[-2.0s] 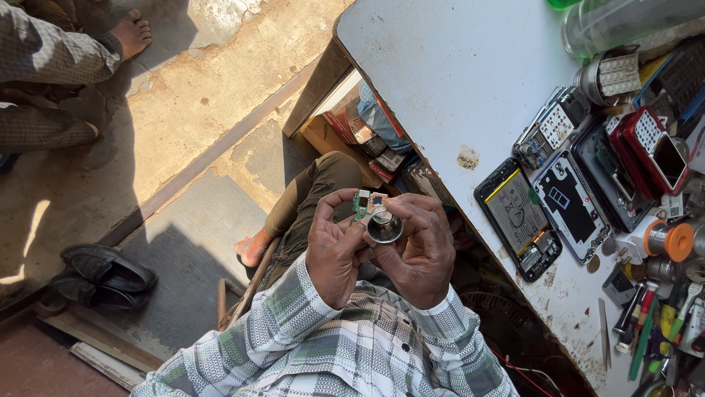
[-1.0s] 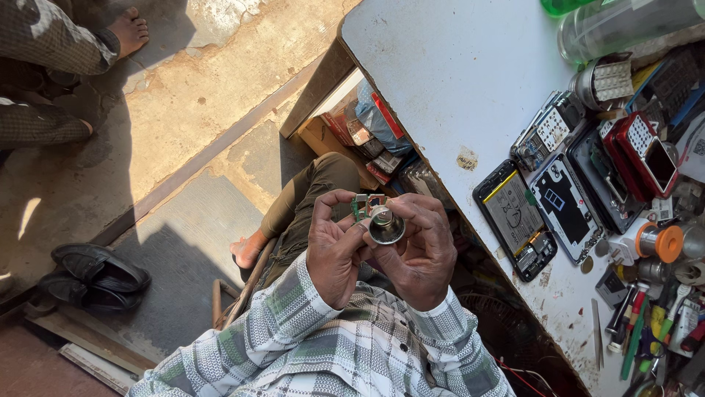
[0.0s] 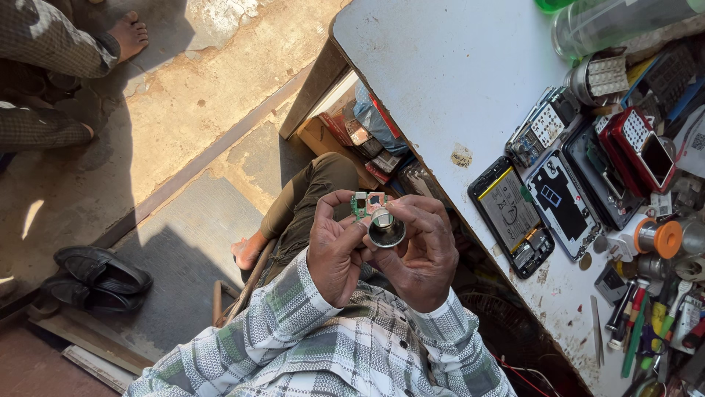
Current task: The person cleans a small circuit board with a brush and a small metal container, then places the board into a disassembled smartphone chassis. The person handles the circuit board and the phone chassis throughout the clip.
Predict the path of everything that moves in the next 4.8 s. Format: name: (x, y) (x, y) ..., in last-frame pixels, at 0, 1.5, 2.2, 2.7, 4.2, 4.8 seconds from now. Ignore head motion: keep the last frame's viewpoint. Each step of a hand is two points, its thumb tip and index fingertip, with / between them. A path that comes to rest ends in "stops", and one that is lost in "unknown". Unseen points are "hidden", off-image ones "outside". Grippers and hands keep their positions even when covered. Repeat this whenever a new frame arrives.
small green circuit board: (367, 206) (390, 215) (386, 214) (388, 215) (479, 272) (481, 271)
small metal cup-shaped loupe: (386, 228) (418, 256) (411, 262) (412, 259) (567, 311) (557, 291)
left hand: (366, 219)/(352, 196) (388, 228)/(373, 199) (384, 228)/(369, 198) (385, 229)/(373, 198) (478, 275)/(489, 236) (479, 275)/(490, 242)
right hand: (371, 241)/(395, 206) (392, 261)/(424, 227) (385, 268)/(419, 232) (387, 264)/(421, 227) (525, 298)/(565, 293) (515, 283)/(547, 270)

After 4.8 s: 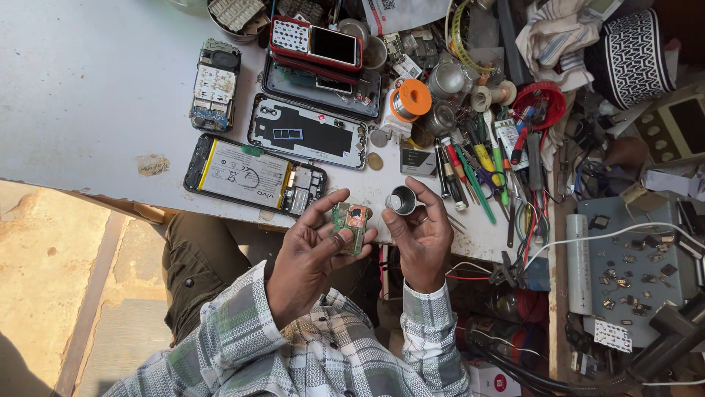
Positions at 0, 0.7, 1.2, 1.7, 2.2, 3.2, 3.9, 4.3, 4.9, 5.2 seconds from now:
small green circuit board: (350, 226) (348, 220) (358, 218) (364, 209) (369, 210) (374, 215) (371, 213) (374, 211) (377, 214) (365, 206)
left hand: (347, 232)/(345, 195) (345, 227)/(343, 188) (355, 223)/(358, 191) (361, 223)/(362, 179) (369, 229)/(373, 186) (374, 229)/(377, 190) (364, 221)/(370, 192) (371, 225)/(377, 192) (362, 235)/(377, 200) (356, 225)/(359, 187)
right hand: (388, 213)/(408, 182) (380, 203)/(401, 171) (436, 216)/(447, 197) (388, 224)/(400, 214) (376, 219)/(385, 210) (382, 229)/(398, 219) (398, 239)/(413, 233) (394, 228)/(402, 217) (380, 221)/(383, 219) (384, 224)/(389, 218)

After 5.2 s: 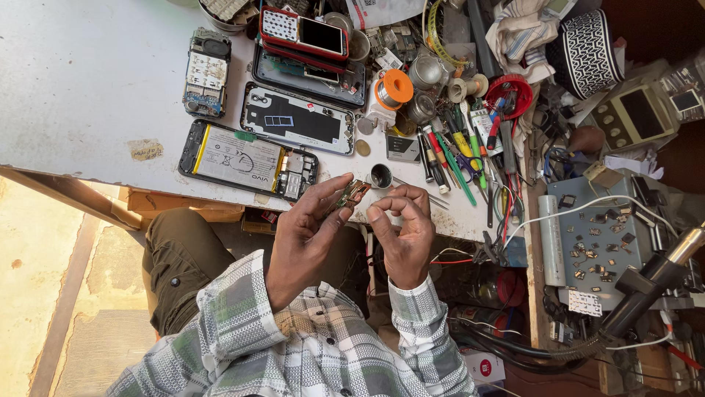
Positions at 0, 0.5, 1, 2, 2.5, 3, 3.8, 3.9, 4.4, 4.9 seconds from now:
small green circuit board: (352, 196) (354, 213) (347, 213) (348, 207) stops
left hand: (344, 215)/(347, 178) (334, 236)/(351, 199) (341, 226)/(343, 188) (342, 217)/(345, 186) (352, 222)/(353, 185) (352, 220)/(349, 184) stops
right hand: (371, 213)/(376, 208) (357, 217)/(361, 216) (365, 227)/(367, 224) (367, 225)/(398, 199) (371, 221)/(397, 196) (366, 216)/(387, 192) (370, 220)/(407, 200) (377, 220)/(418, 193) (373, 218)/(406, 190) (366, 213)/(379, 204)

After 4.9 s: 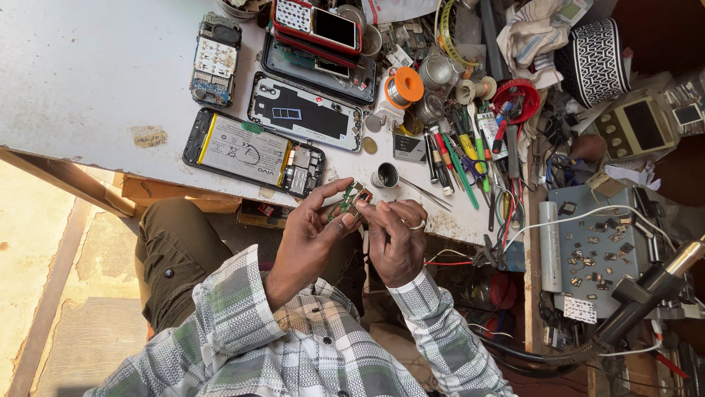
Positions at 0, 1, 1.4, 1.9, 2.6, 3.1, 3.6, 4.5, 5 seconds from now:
small green circuit board: (352, 202) (354, 204) (356, 204) (340, 217) (328, 236) (336, 238) (338, 227) (342, 227) (343, 224)
left hand: (352, 218)/(349, 183) (351, 215)/(353, 183) (351, 217)/(354, 184) (333, 231)/(336, 195) (321, 250)/(325, 216) (327, 249)/(331, 216) (335, 239)/(339, 206) stops
right hand: (367, 210)/(382, 202) (391, 217)/(424, 185) (369, 223)/(413, 194) (382, 241)/(417, 219) (372, 270)/(397, 256) (370, 268)/(388, 256) (365, 245)/(365, 228) (399, 247)/(433, 210) (384, 219)/(418, 188)

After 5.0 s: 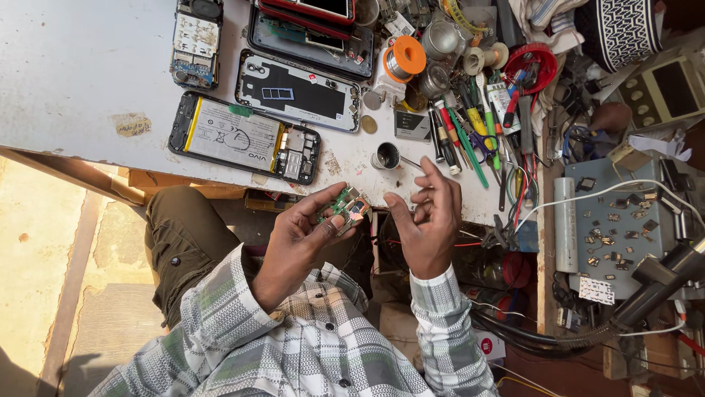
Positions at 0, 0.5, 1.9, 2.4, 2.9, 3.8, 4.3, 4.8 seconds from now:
small metal cup-shaped loupe: (386, 157) (378, 211) (376, 224) (378, 228) (380, 228) stops
right hand: (389, 201)/(424, 167) (365, 221)/(390, 192) (359, 235)/(386, 204) (360, 240)/(389, 208) (362, 240)/(390, 209) stops

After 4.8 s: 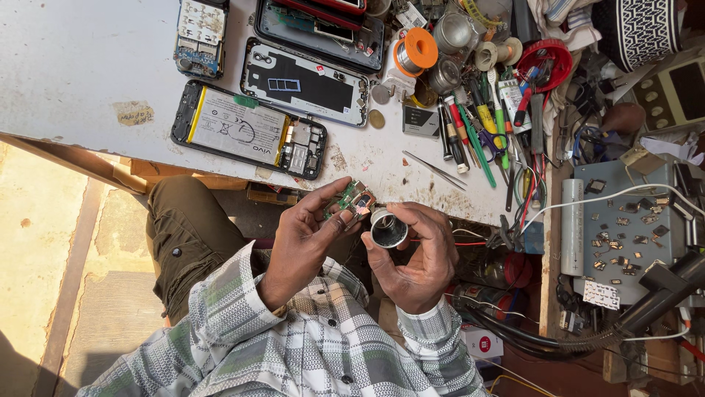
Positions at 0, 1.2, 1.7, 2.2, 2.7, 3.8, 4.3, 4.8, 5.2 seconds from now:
small metal cup-shaped loupe: (388, 229) (390, 230) (391, 232) (390, 231) (391, 232) (449, 193) (424, 174) stops
left hand: (345, 214)/(348, 181) (347, 216)/(349, 182) (346, 216)/(349, 182) (346, 215)/(349, 181) (346, 215)/(348, 180) (345, 215)/(346, 180) (363, 235)/(354, 181) (350, 210)/(356, 181) (326, 201)/(341, 175)
right hand: (366, 237)/(399, 208) (370, 238)/(400, 209) (369, 240)/(402, 210) (370, 240)/(400, 210) (369, 240)/(400, 211) (433, 201)/(458, 173) (411, 181)/(437, 146) (368, 221)/(379, 187) (380, 221)/(390, 198)

